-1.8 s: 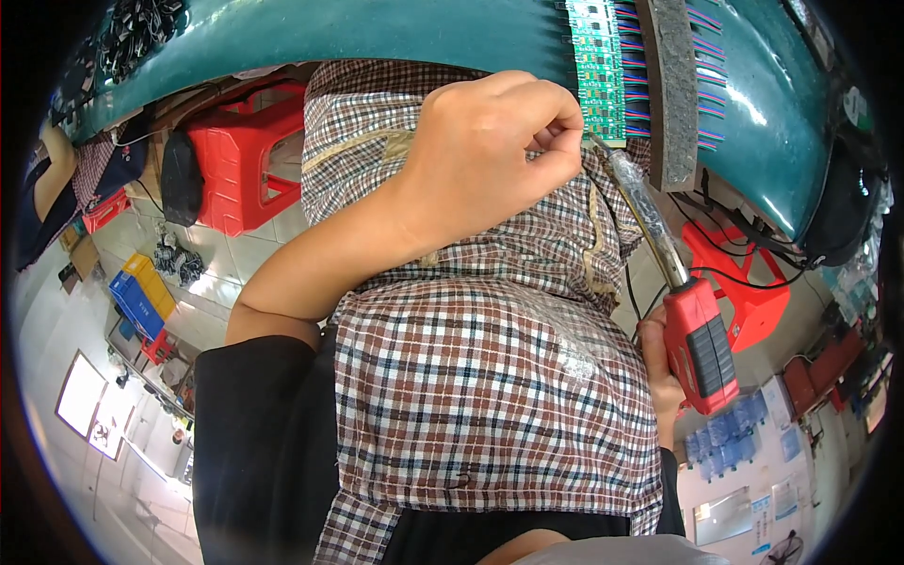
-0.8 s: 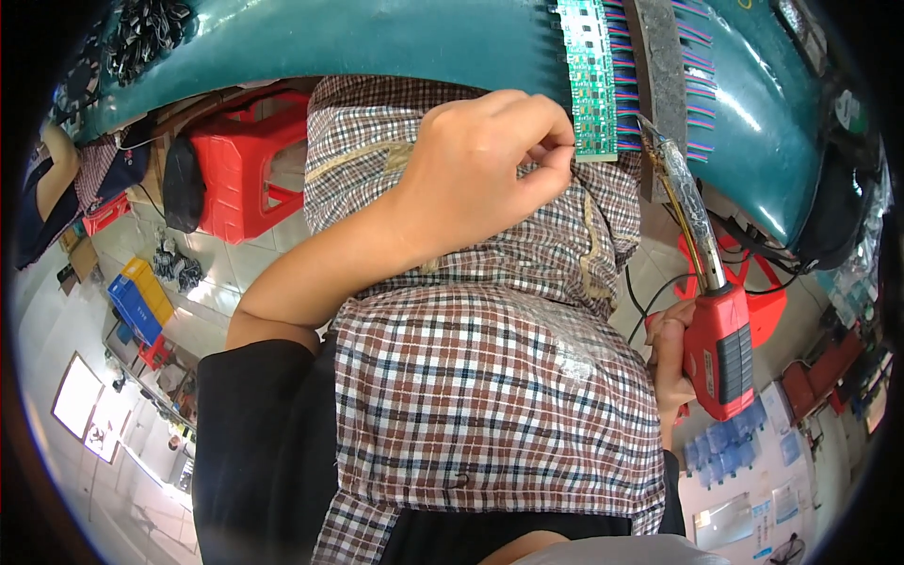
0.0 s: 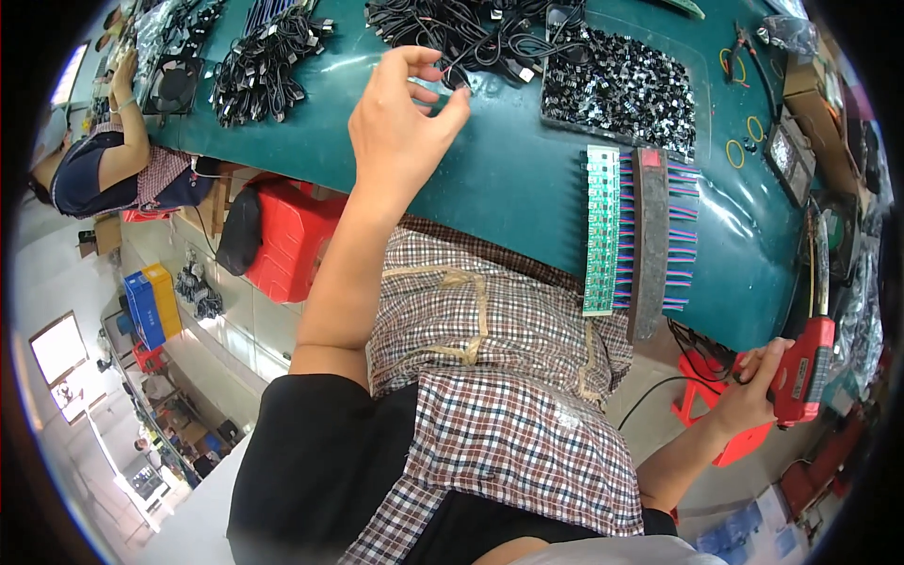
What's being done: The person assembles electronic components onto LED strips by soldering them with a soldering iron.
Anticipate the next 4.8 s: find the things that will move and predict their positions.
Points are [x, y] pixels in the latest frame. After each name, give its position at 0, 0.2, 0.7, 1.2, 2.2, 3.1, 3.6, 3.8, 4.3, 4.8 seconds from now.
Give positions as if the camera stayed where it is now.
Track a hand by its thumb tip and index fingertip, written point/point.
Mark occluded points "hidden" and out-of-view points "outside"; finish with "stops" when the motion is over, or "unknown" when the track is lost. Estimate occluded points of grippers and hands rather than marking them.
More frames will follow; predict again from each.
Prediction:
red soldering gun: [808, 353] [822, 340] [822, 271] [815, 321] [719, 317] [727, 327] [718, 332] [716, 332] [726, 335] [727, 335]
coiled black USB cable: [459, 71] [492, 56] [456, 22] [565, 166] hidden hidden hidden hidden hidden hidden
left hand: [457, 89]/[431, 63] [463, 71]/[448, 65] outside [595, 168]/[598, 159] [614, 160]/[617, 154] [602, 155]/[604, 148] [603, 157]/[599, 152] [602, 156]/[596, 155] [599, 157]/[592, 158] [594, 161]/[587, 159]
right hand: [776, 340]/[779, 339] [789, 324]/[791, 323] [797, 269]/[799, 274] [774, 311]/[778, 305] [670, 337]/[681, 321] [676, 349]/[684, 342] [667, 351]/[674, 342] [668, 349]/[674, 346] [672, 350]/[678, 348] [674, 354]/[684, 338]

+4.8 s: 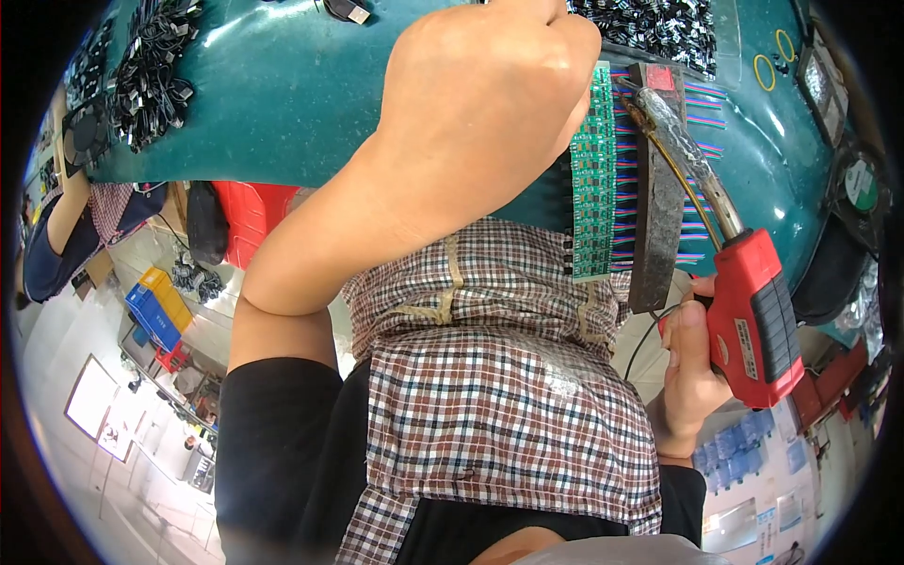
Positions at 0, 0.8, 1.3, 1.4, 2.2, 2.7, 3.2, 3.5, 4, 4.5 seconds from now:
red soldering gun: [750, 290] [762, 304] [777, 314] [780, 314] [794, 210] [799, 248] [739, 288] [735, 275] [733, 272] [743, 287]
coiled black USB cable: hidden outside outside outside [601, 243] hidden hidden hidden hidden hidden
left hand: [569, 67]/[558, 67] outside outside outside [627, 245]/[633, 231] [570, 132]/[582, 120] [569, 81]/[571, 76] [609, 74]/[597, 77] [574, 81]/[556, 87] [573, 80]/[550, 90]
right hand: [688, 304]/[700, 286] [707, 305]/[719, 287] [718, 310]/[733, 290] [716, 309]/[734, 288] [661, 254]/[721, 183] [682, 278]/[731, 219] [672, 307]/[690, 278] [670, 294]/[683, 276] [671, 293]/[682, 284] [680, 304]/[692, 285]

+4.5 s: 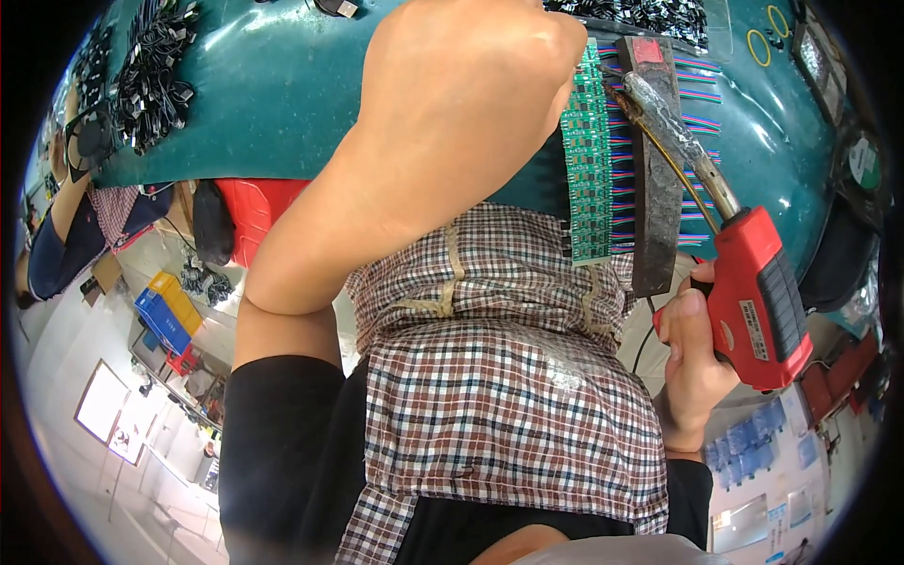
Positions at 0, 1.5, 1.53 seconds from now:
left hand: [561, 60]/[537, 71] [531, 71]/[538, 63] [537, 72]/[543, 63]

